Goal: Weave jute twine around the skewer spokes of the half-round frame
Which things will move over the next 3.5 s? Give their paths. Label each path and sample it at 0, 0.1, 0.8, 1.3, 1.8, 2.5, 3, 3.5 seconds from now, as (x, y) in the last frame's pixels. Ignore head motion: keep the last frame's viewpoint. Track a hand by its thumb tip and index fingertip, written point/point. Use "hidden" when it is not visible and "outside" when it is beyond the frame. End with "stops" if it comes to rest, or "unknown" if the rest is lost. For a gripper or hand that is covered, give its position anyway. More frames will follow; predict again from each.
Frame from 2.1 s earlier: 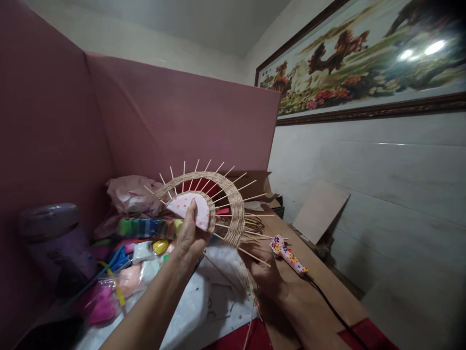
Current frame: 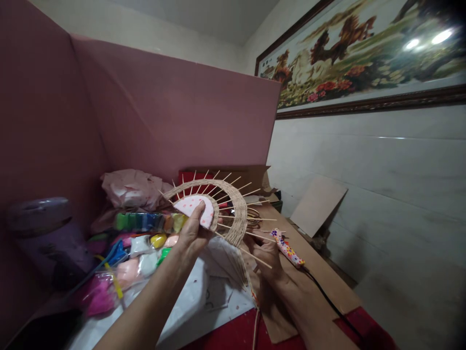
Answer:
half-round woven skewer frame with pink center: (209, 205) (207, 205) (196, 202) (205, 206) (213, 211) (208, 209) (210, 212) (212, 214)
loose jute twine strand: (258, 292) (262, 289) (270, 282) (273, 287) (266, 286) (275, 286) (280, 286) (276, 289)
left hand: (206, 204)/(205, 204) (203, 203)/(201, 202) (196, 200)/(195, 200) (202, 202)/(202, 203) (210, 205)/(210, 206) (204, 204)/(206, 206) unknown
right hand: (242, 233)/(237, 230) (246, 231)/(240, 232) (259, 226)/(260, 230) (257, 226)/(253, 228) (254, 227)/(250, 229) (259, 226)/(256, 224) (260, 224)/(258, 224) (257, 226)/(253, 228)

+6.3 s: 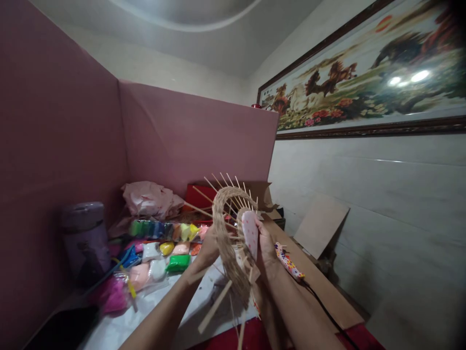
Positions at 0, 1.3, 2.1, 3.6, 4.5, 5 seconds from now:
half-round woven skewer frame with pink center: (238, 231) (246, 248) (247, 249) (246, 249) (249, 249) (252, 248)
loose jute twine strand: (243, 316) (210, 286) (205, 261) (214, 272) (196, 267) (187, 271)
left hand: (236, 232)/(234, 222) (216, 222)/(214, 224) (203, 207)/(204, 217) (213, 220)/(216, 224) (206, 211)/(206, 213) (207, 216)/(201, 221)
right hand: (253, 218)/(247, 215) (258, 225)/(256, 225) (262, 223)/(257, 222) (261, 223)/(259, 222) (264, 222)/(262, 223) (266, 223)/(265, 221)

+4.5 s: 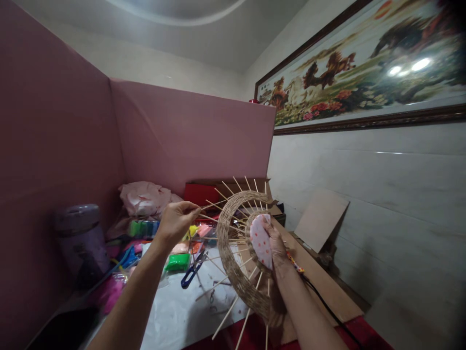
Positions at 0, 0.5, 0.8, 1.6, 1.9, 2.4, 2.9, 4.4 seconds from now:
half-round woven skewer frame with pink center: (248, 246) (251, 245) (252, 245) (251, 244) (251, 244) (252, 244) (251, 244) (258, 236)
loose jute twine strand: (194, 266) (185, 271) (185, 272) (187, 276) (189, 276) (185, 279) (185, 285) (204, 279)
left hand: (203, 210)/(203, 212) (204, 215)/(199, 220) (199, 209)/(194, 216) (214, 234)/(216, 230) (211, 232)/(214, 228) (207, 222)/(207, 229) (212, 230)/(215, 231) (221, 235)/(223, 240)
right hand: (263, 219)/(261, 219) (264, 220)/(264, 217) (264, 219)/(265, 217) (264, 220)/(262, 218) (265, 219)/(262, 217) (265, 220)/(264, 219) (265, 218)/(264, 220) (272, 220)/(266, 220)

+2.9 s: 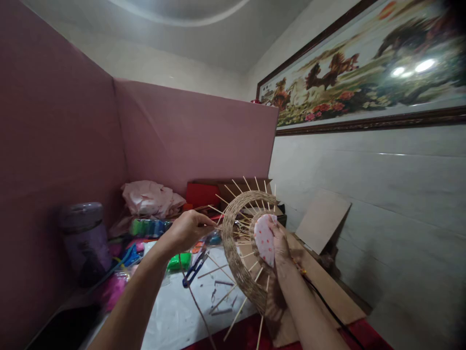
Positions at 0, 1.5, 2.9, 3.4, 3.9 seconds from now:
half-round woven skewer frame with pink center: (253, 244) (260, 237) (264, 232) (264, 230) hidden
loose jute twine strand: (187, 284) (206, 278) (218, 278) (221, 284) (223, 283)
left hand: (215, 229)/(217, 231) (223, 234)/(225, 239) (223, 234)/(227, 238) (233, 245)/(235, 251) (234, 250)/(239, 247)
right hand: (267, 218)/(266, 221) (274, 220)/(267, 221) (281, 222)/(275, 223) (281, 222)/(274, 222) unknown

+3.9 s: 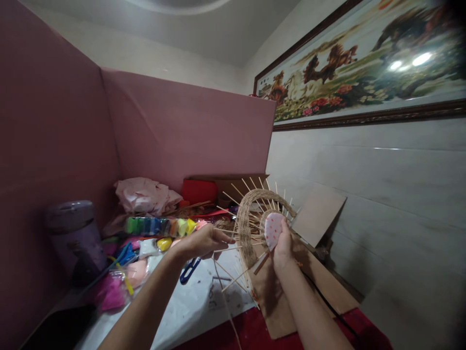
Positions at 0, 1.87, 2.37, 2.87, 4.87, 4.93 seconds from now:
half-round woven skewer frame with pink center: hidden (273, 219) (276, 220) (268, 219) (258, 213) (259, 213)
loose jute twine strand: (220, 280) (234, 293) (229, 298) (231, 313) (224, 321) (223, 321)
left hand: (231, 246)/(236, 243) (231, 241)/(235, 251) (216, 244)/(223, 238) (232, 269)/(236, 254) (220, 246)/(212, 262) (221, 246)/(213, 261)

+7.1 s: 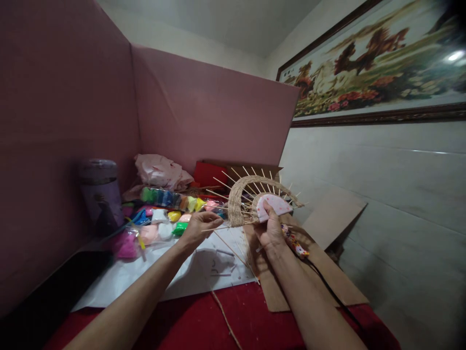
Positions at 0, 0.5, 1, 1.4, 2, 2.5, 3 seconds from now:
loose jute twine strand: (213, 290) (209, 280) (212, 282) (211, 281) (213, 285) stops

